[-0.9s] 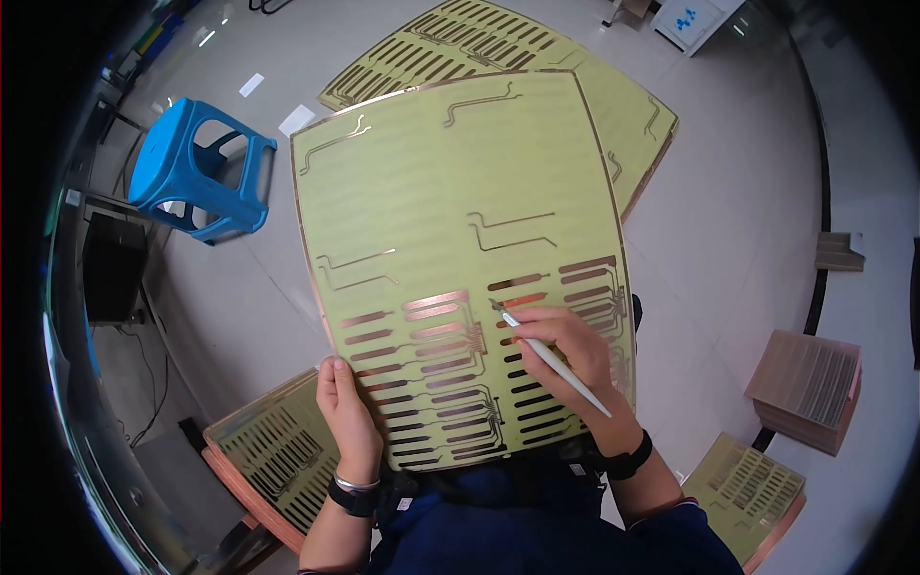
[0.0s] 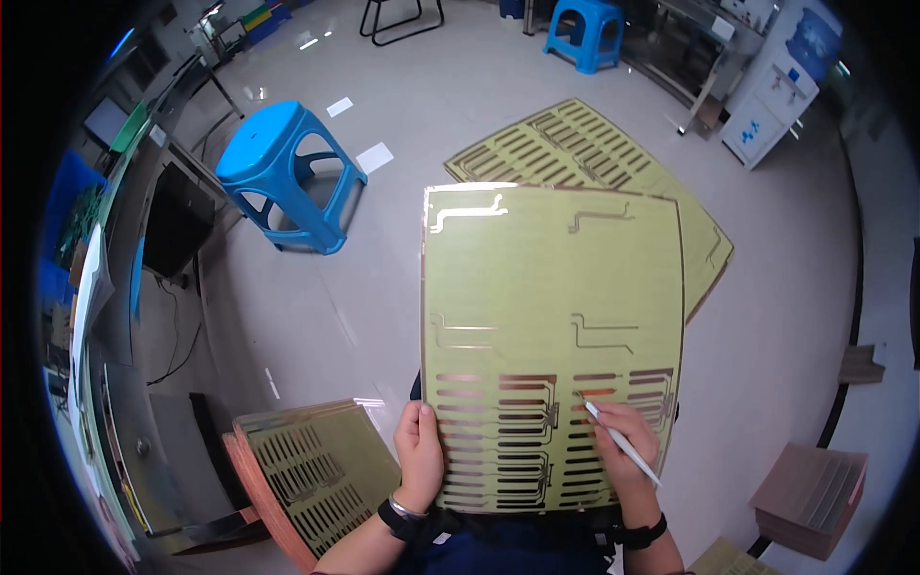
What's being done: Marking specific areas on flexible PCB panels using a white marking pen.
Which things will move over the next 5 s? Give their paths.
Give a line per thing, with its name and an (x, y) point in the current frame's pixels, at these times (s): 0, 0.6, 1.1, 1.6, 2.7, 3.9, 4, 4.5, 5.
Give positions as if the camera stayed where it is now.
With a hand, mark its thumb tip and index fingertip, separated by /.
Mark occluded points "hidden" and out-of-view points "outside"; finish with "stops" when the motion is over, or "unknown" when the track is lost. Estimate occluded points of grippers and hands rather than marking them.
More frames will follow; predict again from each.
green PCB panel with copper traces: (552, 352) (589, 371) (587, 380) (584, 375) stops
white marking pen: (621, 440) (602, 400) (578, 274) (573, 274) (572, 269) (572, 269) (571, 269) (582, 261) (592, 227)
left hand: (425, 406)/(440, 418) (457, 416)/(458, 426) (468, 414)/(464, 424) (472, 407)/(464, 420) stops
right hand: (596, 426)/(603, 417) (582, 384)/(574, 363) (560, 266)/(548, 244) (555, 266)/(547, 253) (550, 260)/(545, 247) (553, 260)/(547, 247) (553, 261)/(545, 248) (550, 258)/(548, 248) (546, 234)/(555, 234)

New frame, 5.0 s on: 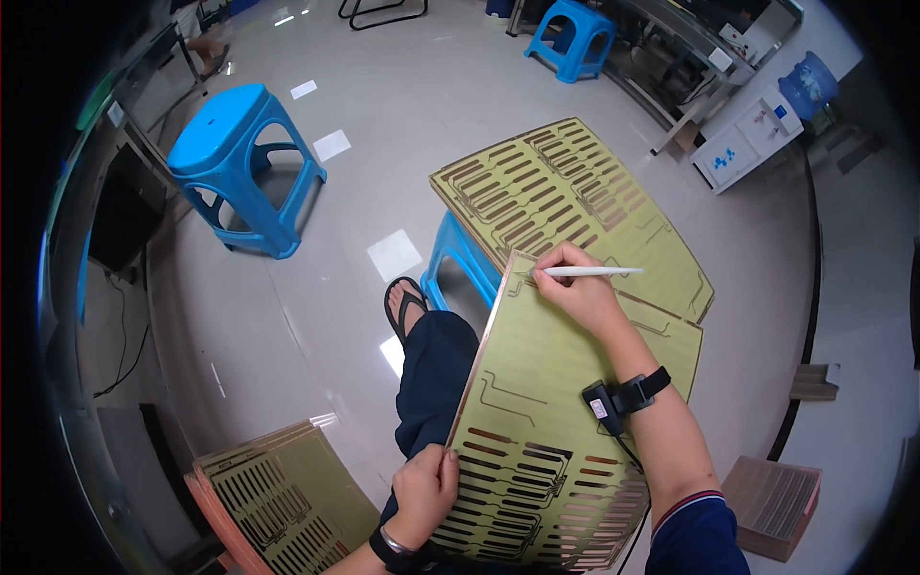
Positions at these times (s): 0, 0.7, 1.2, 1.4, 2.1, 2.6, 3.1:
green PCB panel with copper traces: (566, 417) (563, 416) (565, 416) (563, 415) (563, 419) (568, 423) (560, 438)
white marking pen: (585, 272) (588, 262) (583, 266) (581, 262) (604, 274) (529, 492) (624, 362)
right hand: (536, 275)/(544, 274) (539, 264)/(549, 268) (532, 272)/(544, 274) (532, 268)/(543, 270) (552, 255)/(551, 244) (491, 468)/(466, 445) (590, 341)/(586, 320)

